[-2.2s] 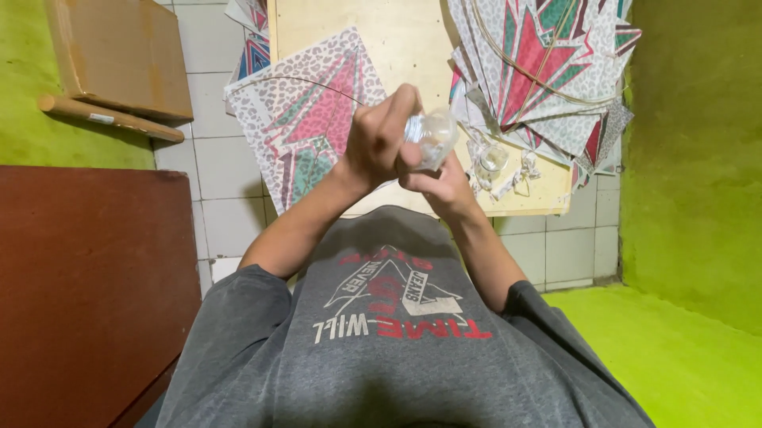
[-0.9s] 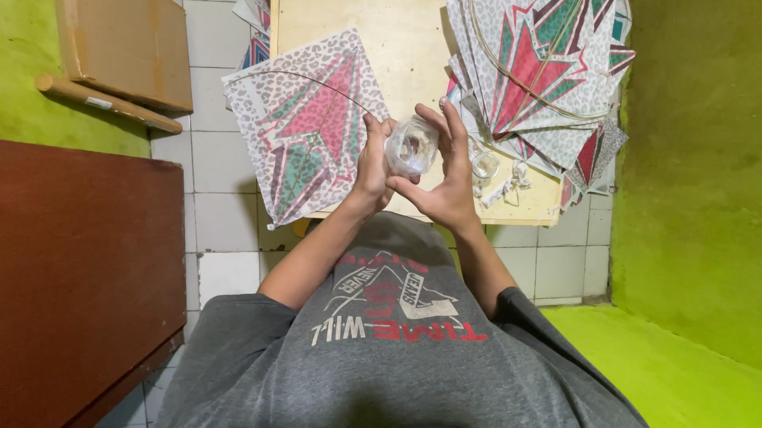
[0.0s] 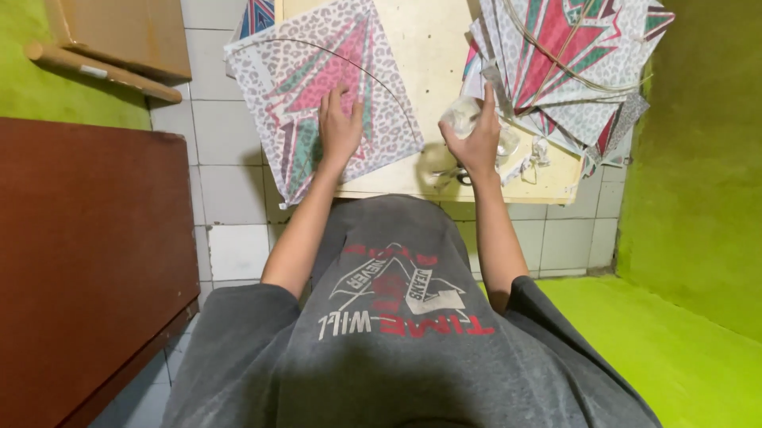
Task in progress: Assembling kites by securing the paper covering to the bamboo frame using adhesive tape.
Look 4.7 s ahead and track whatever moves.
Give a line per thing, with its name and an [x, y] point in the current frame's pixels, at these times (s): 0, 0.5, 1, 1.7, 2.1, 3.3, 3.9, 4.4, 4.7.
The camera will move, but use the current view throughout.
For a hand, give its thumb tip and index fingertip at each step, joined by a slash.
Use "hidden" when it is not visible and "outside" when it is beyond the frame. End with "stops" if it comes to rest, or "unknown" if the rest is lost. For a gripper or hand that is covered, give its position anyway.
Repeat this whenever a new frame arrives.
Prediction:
clear adhesive tape roll: [462, 120] [462, 133] [463, 135] [461, 132] hidden [466, 128] stops
leopard-print paper kite with bamboo frame: [324, 97] [322, 97] [321, 94] [320, 91] [322, 96] [334, 85] stops
left hand: [359, 103]/[351, 88] [364, 83]/[345, 52] [367, 83]/[347, 55] [368, 71]/[350, 49] [381, 78]/[360, 54] [396, 92]/[383, 61] stops
right hand: [441, 123]/[487, 84] [447, 130]/[480, 93] [445, 133]/[485, 97] [436, 131]/[479, 96] [433, 98]/[465, 64] [419, 97]/[409, 72] stops

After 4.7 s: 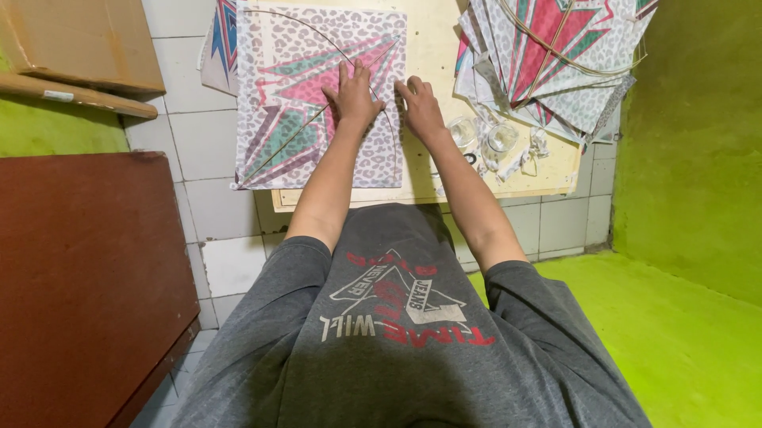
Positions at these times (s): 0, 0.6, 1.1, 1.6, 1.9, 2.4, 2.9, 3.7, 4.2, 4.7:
right hand: [413, 102]/[397, 82] [417, 112]/[396, 95] [415, 114]/[394, 88] [412, 120]/[392, 102] [416, 116]/[396, 87] [415, 117]/[393, 90] [407, 121]/[396, 101] [419, 123]/[396, 102] [418, 118]/[395, 91] [415, 124]/[398, 105]

